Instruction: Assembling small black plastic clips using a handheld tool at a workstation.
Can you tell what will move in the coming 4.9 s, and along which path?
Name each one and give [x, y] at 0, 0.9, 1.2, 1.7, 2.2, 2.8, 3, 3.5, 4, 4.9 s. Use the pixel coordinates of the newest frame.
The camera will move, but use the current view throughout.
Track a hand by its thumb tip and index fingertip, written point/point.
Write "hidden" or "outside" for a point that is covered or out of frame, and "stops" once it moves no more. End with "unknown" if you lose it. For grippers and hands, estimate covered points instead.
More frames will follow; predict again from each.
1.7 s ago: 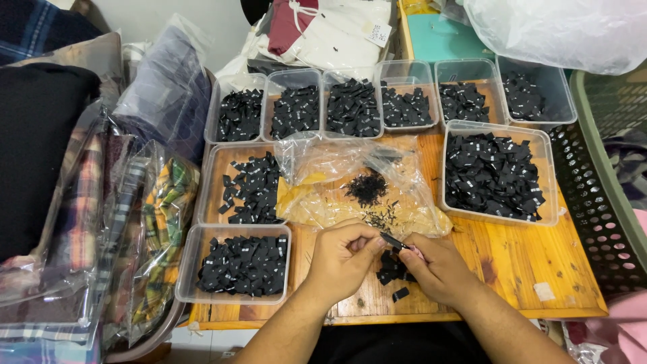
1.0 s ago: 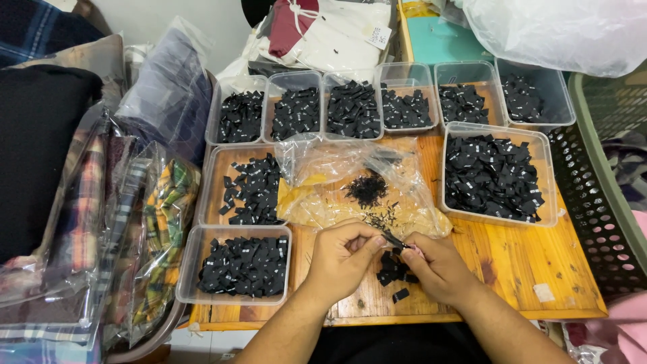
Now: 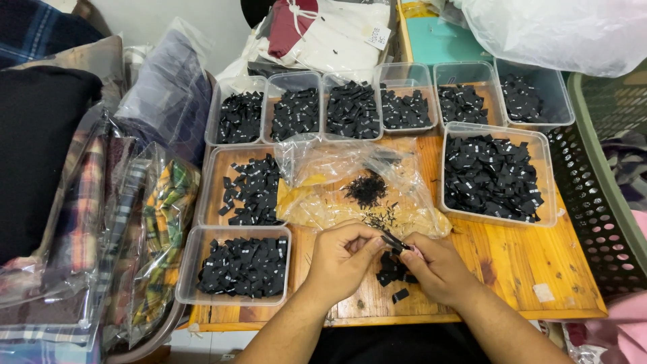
small black tag: [382, 237] [384, 234] [383, 232] [381, 231] [382, 230] [380, 228] [380, 228] [376, 225] [375, 225] [369, 225]
left hand: [385, 240]/[386, 238] [384, 239]/[385, 235] [379, 236]/[383, 229] [378, 234]/[381, 236] [380, 233]/[382, 228] [378, 234]/[378, 224] [379, 234]/[379, 224] [374, 231]/[375, 221] [375, 232]/[376, 222] [364, 225]/[369, 218]

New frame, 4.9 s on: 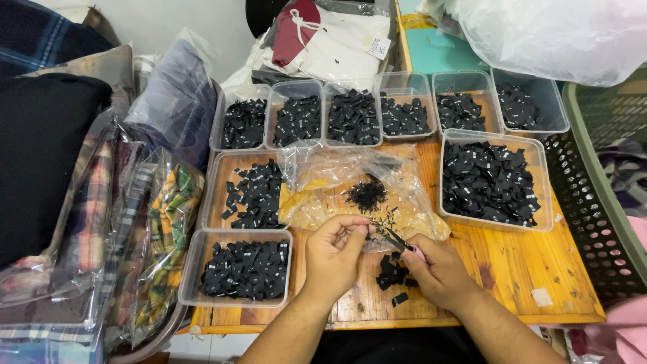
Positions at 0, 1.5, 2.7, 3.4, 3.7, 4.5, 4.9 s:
small black tag: [369, 229] [376, 229] [378, 232] [380, 235] stops
left hand: [364, 228]/[369, 222] [373, 233]/[374, 227] [379, 237]/[381, 237] [380, 238]/[382, 239] [381, 239]/[383, 239] [384, 242]/[383, 238] [385, 243]/[385, 241]

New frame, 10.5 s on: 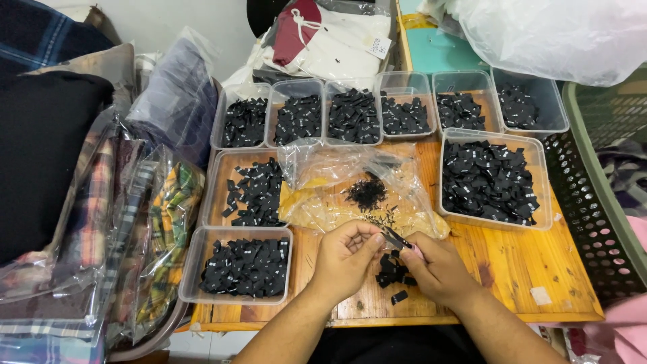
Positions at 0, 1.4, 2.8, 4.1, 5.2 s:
pink-handled thread snips: [402, 243] [422, 243] [425, 242] [445, 233] [546, 106]
small black tag: [383, 234] [390, 239] [398, 246] [416, 238] hidden
right hand: [404, 251]/[404, 258] [413, 253]/[410, 255] [406, 247]/[409, 252] [427, 243]/[428, 250] [534, 112]/[548, 127]

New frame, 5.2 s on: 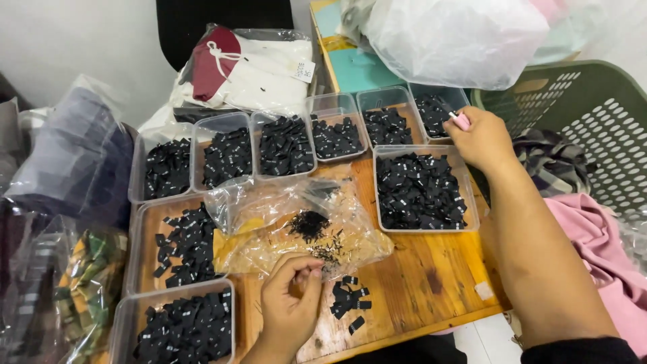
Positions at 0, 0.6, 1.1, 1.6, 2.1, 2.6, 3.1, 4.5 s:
pink-handled thread snips: [456, 117] [449, 131] [378, 249] [377, 250] [376, 251] [370, 258] [360, 258] [348, 264]
left hand: [319, 273]/[325, 262] [320, 265]/[326, 254] [343, 292]/[351, 289] [348, 289]/[348, 288] [343, 289]/[345, 287] [319, 272]/[324, 266] [325, 257]/[316, 240] [317, 257]/[318, 248]
right hand: [447, 123]/[461, 136] [434, 136]/[434, 148] [363, 250]/[365, 257] [364, 252]/[363, 263] [363, 258]/[362, 265] [356, 268]/[362, 278] [366, 267]/[355, 276] [353, 275]/[346, 278]

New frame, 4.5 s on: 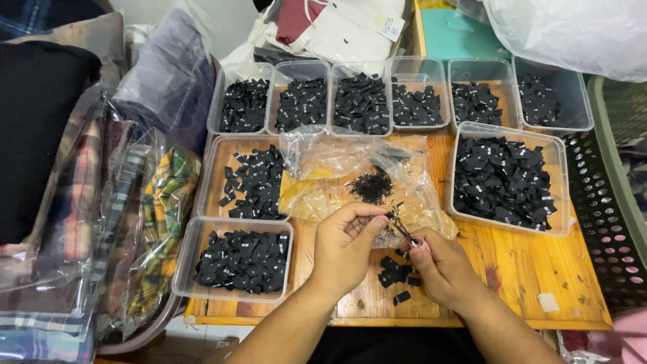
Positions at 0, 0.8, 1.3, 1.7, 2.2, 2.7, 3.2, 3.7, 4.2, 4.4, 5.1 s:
left hand: [384, 220]/[387, 212] [382, 221]/[386, 209] [383, 218]/[389, 219] [387, 223]/[391, 219] [390, 224]/[393, 222] stops

